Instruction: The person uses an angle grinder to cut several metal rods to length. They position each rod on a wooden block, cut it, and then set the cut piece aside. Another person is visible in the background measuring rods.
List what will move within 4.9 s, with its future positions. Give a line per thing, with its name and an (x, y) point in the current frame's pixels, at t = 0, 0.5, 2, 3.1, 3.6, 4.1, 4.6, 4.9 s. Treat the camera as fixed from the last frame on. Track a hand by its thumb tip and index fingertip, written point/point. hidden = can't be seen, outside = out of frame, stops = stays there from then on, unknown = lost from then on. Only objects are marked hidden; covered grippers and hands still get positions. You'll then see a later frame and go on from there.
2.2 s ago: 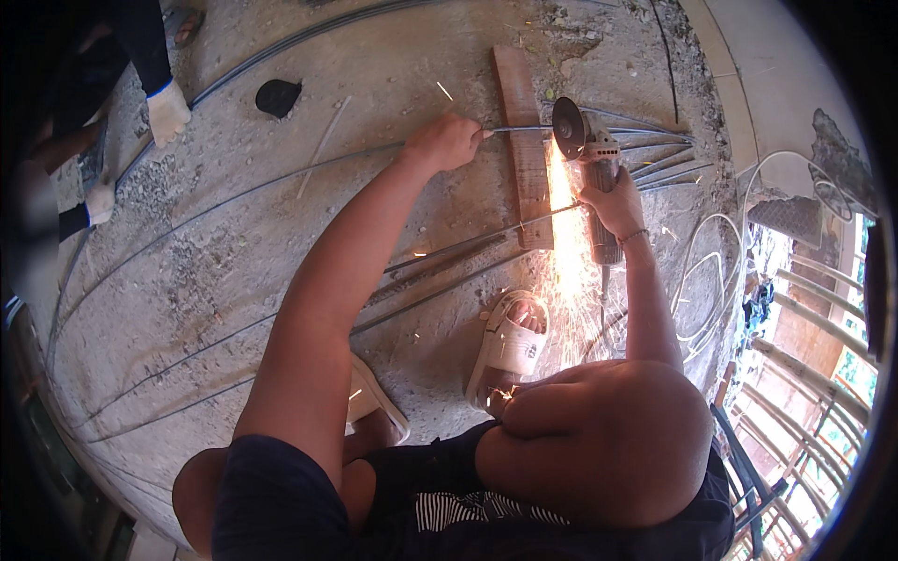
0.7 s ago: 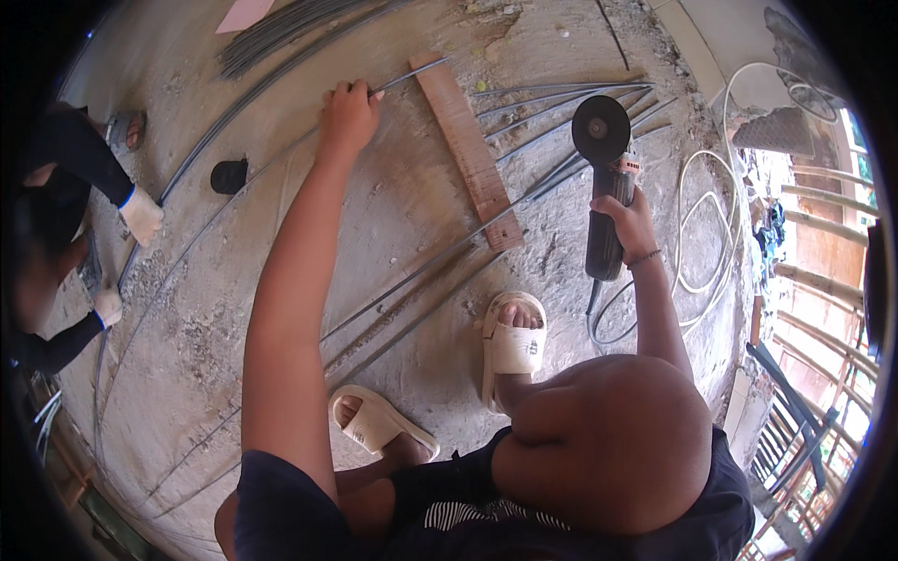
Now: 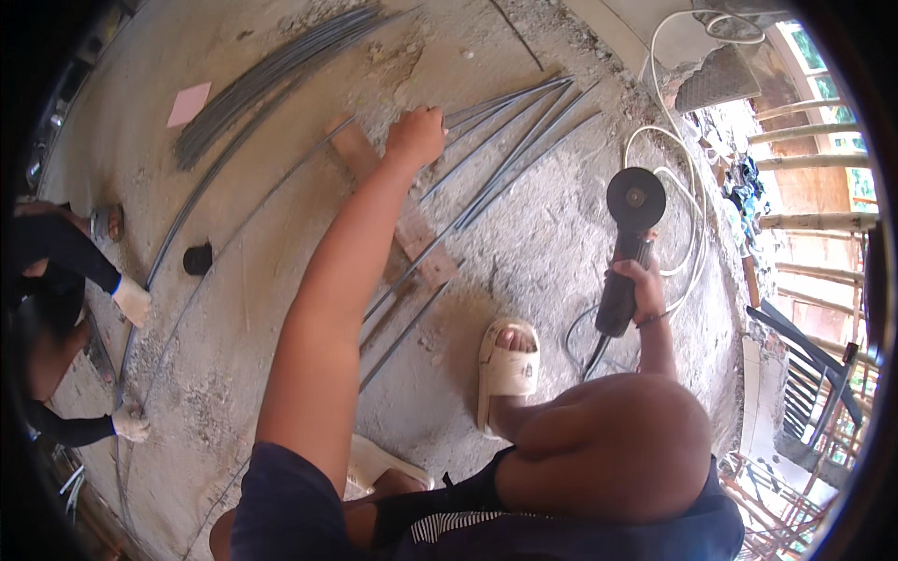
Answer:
angle grinder: (629, 250) (612, 249) (610, 272) (593, 265) (574, 272) (568, 267) (541, 256) (535, 253)
short straight metal rod: hidden hidden (513, 148) (526, 150) (535, 143) (532, 155) stops
left hand: (445, 132)/(436, 123) (465, 110)/(454, 105) (530, 135)/(523, 133) (538, 137)/(537, 143) (542, 138)/(541, 145) (548, 144)/(545, 157) (560, 142)/(558, 158) (556, 136)/(558, 152)
right hand: (620, 265)/(619, 256) (605, 265)/(600, 257) (602, 285)/(601, 277) (584, 284)/(591, 263) (567, 296)/(579, 267) (562, 296)/(572, 264) (539, 285)/(547, 252) (536, 282)/(544, 249)

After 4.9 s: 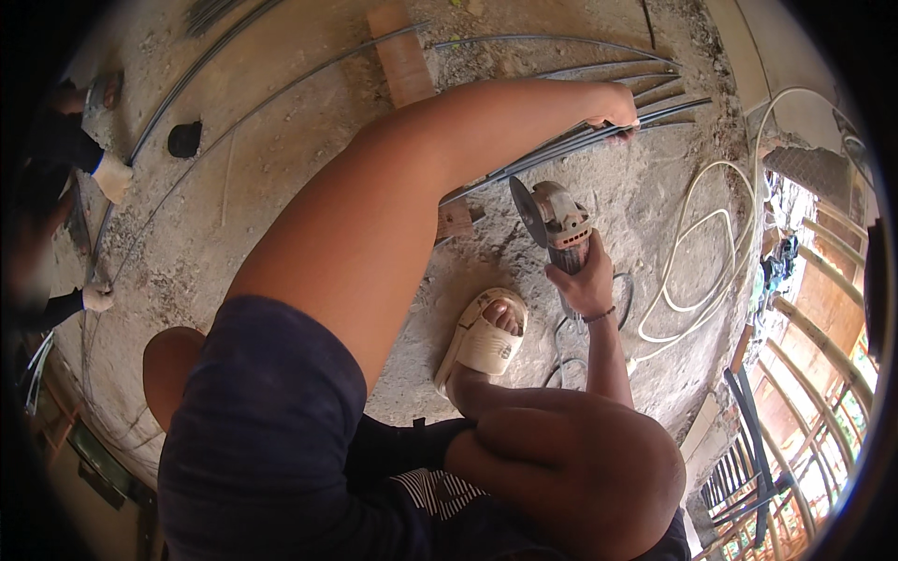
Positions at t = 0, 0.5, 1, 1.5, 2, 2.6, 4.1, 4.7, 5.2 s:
angle grinder: (563, 236) (559, 229) (559, 228) (559, 227) (573, 246) (582, 211) (587, 214) (621, 263) (622, 280)
long metal rod: (385, 237) (385, 237) (385, 237) (385, 237) (385, 237) (385, 237) (299, 285) (365, 244) (365, 244)
short straight metal rod: (608, 130) (606, 126) (606, 126) (604, 124) (570, 106) (561, 76) stops
left hand: (639, 121)/(633, 139) (638, 118)/(634, 136) (639, 120)/(633, 135) (638, 117)/(632, 134) (615, 92)/(601, 82) (398, 193)/(382, 195) (438, 203)/(434, 191) (474, 159)/(457, 147) (538, 77)/(527, 62)
right hand: (551, 267)/(574, 234) (547, 260)/(571, 232) (548, 258)/(570, 230) (548, 258)/(570, 231) (557, 276)/(579, 248) (573, 254)/(590, 220) (568, 245)/(589, 210) (597, 285)/(607, 262) (606, 295)/(607, 283)

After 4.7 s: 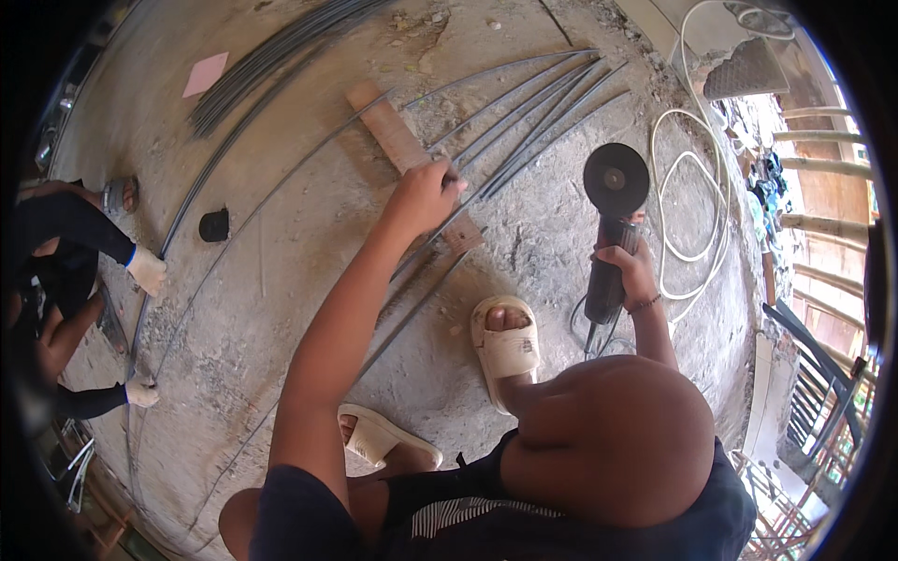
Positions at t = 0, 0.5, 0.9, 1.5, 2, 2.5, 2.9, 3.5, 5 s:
angle grinder: (615, 229) (625, 247) (629, 244) (631, 250) (633, 247) (632, 249) (629, 250) (618, 232) (592, 234)
short straight metal rod: (505, 100) (505, 100) (506, 111) (515, 101) (513, 113) (518, 117) (504, 119) (385, 174) (387, 162)
short thin metal rod: (512, 115) (512, 115) (512, 115) (512, 115) (518, 113) (514, 115) (498, 118) (387, 167) (389, 157)
left hand: (464, 185)/(448, 182) (492, 108)/(479, 100) (492, 120)/(487, 115) (483, 115)/(478, 110) (506, 122)/(492, 109) (523, 121)/(520, 119) (504, 129)/(510, 127) (389, 186)/(387, 189) (379, 192)/(383, 196)
right hand: (603, 255)/(604, 234) (616, 265)/(614, 256) (621, 260)/(616, 251) (622, 267)/(619, 257) (622, 265)/(618, 254) (622, 264)/(617, 255) (622, 266)/(616, 257) (611, 251)/(604, 239) (588, 253)/(581, 243)

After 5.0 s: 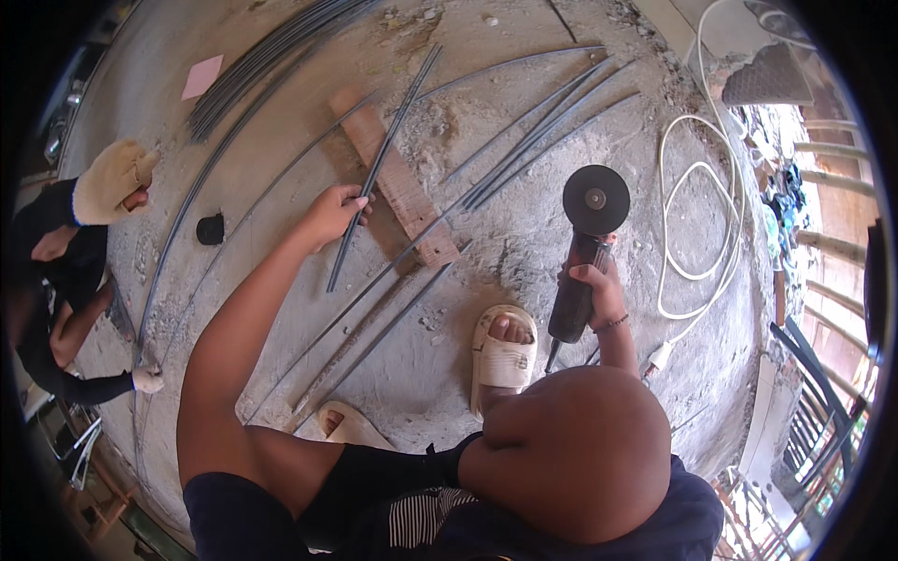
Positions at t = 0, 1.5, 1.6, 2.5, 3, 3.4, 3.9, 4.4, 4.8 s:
angle grinder: (585, 250) (604, 269) (605, 269) (605, 268) (603, 268) (603, 267) (600, 268) (584, 271) (543, 237)
short straight metal rod: (375, 168) (501, 125) (526, 128) (538, 125) stops
short thin metal rod: (379, 161) (508, 116) (522, 95) stops
left hand: (366, 199)/(372, 201) (528, 110)/(529, 112) (533, 117)/(529, 115) (537, 123)/(534, 139) (535, 121)/(531, 137) (536, 123)/(533, 140) (544, 121)/(540, 136) (545, 122)/(543, 137) (552, 123)/(549, 137)
right hand: (578, 271)/(574, 258) (595, 287)/(590, 275) (593, 289)/(590, 277) (593, 287)/(591, 272) (592, 286)/(592, 273) (591, 285)/(591, 273) (589, 288)/(589, 273) (577, 295)/(585, 268) (550, 269)/(560, 235)

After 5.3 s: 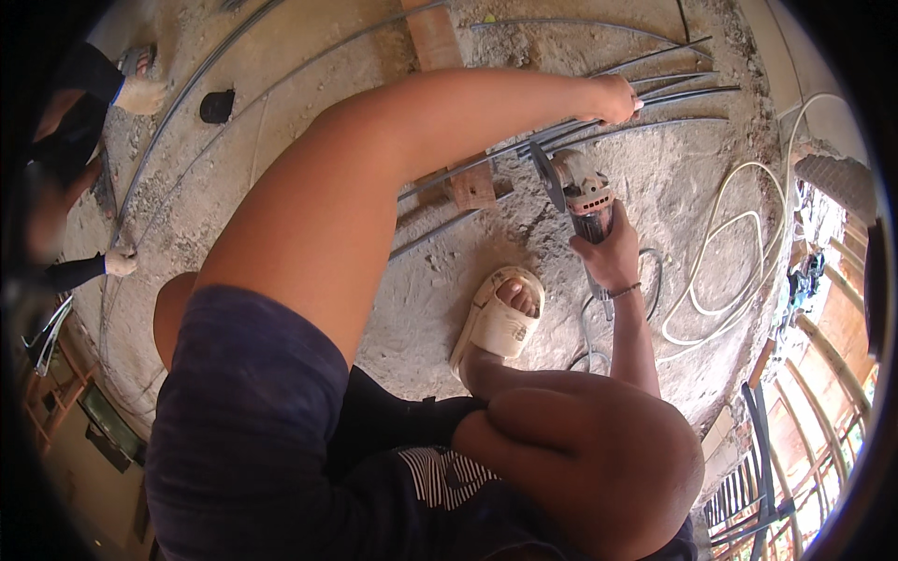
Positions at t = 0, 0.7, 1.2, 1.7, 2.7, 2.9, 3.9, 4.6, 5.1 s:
angle grinder: (585, 203) (574, 210) (571, 207) (564, 213) (582, 203) (585, 199) (583, 198) (598, 220) (606, 187)
long metal rod: (410, 194) (410, 194) (410, 194) (410, 194) (410, 194) (410, 194) (410, 194) (410, 194) (325, 244)
short straight metal rod: (631, 105) (624, 106) (624, 105) (615, 105) (632, 103) (633, 102) (632, 102) (608, 85) (602, 91)
left hand: (639, 106)/(628, 119) (627, 104)/(620, 117) (627, 105)/(620, 118) (613, 102)/(607, 115) (640, 106)/(630, 118) (641, 106)/(632, 119) (641, 105)/(631, 117) (626, 71)/(603, 60) (440, 172)/(420, 167)
right hand: (575, 239)/(599, 215) (569, 249)/(594, 226) (567, 248)/(592, 224) (560, 252)/(586, 231) (571, 238)/(595, 215) (573, 237)/(596, 214) (575, 236)/(598, 213) (583, 253)/(604, 227) (588, 221)/(608, 192)

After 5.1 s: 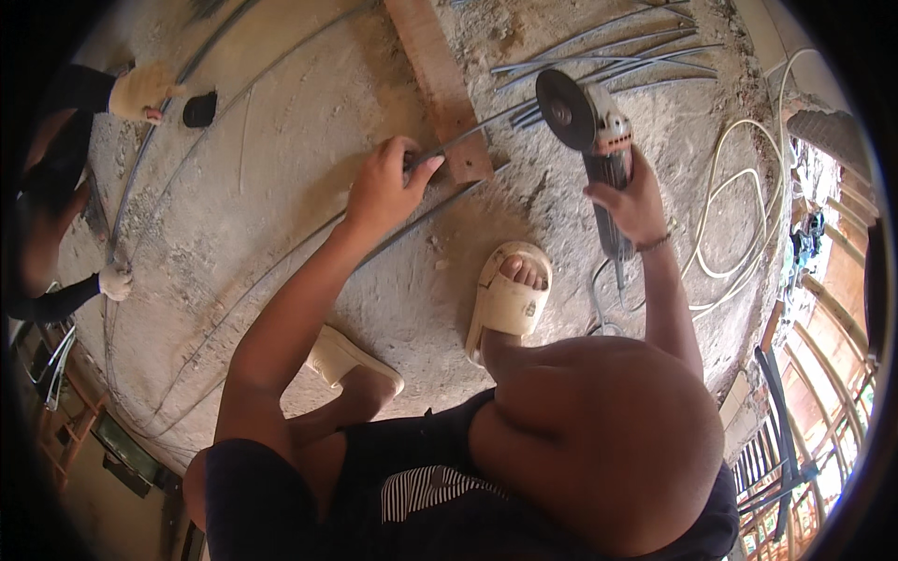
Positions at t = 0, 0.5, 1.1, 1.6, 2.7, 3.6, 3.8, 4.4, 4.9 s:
angle grinder: (603, 151) (583, 142) (590, 153) (601, 166) (597, 157) (592, 148) (595, 142) (590, 129) (593, 127)
long metal rod: (320, 230) (290, 275) (309, 265) (273, 301) (255, 327) (251, 327) (252, 319) (278, 268) (279, 262)
left hand: (433, 148)/(412, 147) (432, 140)/(424, 136) (443, 137)/(432, 130) (435, 129)/(432, 131) (439, 124)/(437, 135) (441, 124)/(441, 134) (443, 125)/(436, 136) (452, 134)/(445, 126) (453, 134)/(447, 127)
right hand: (589, 186)/(605, 156) (565, 170)/(591, 144) (569, 159)/(594, 129) (577, 156)/(596, 127) (572, 155)/(601, 123) (572, 159)/(600, 123) (571, 157)/(596, 126) (575, 159)/(599, 130) (578, 161)/(599, 130)

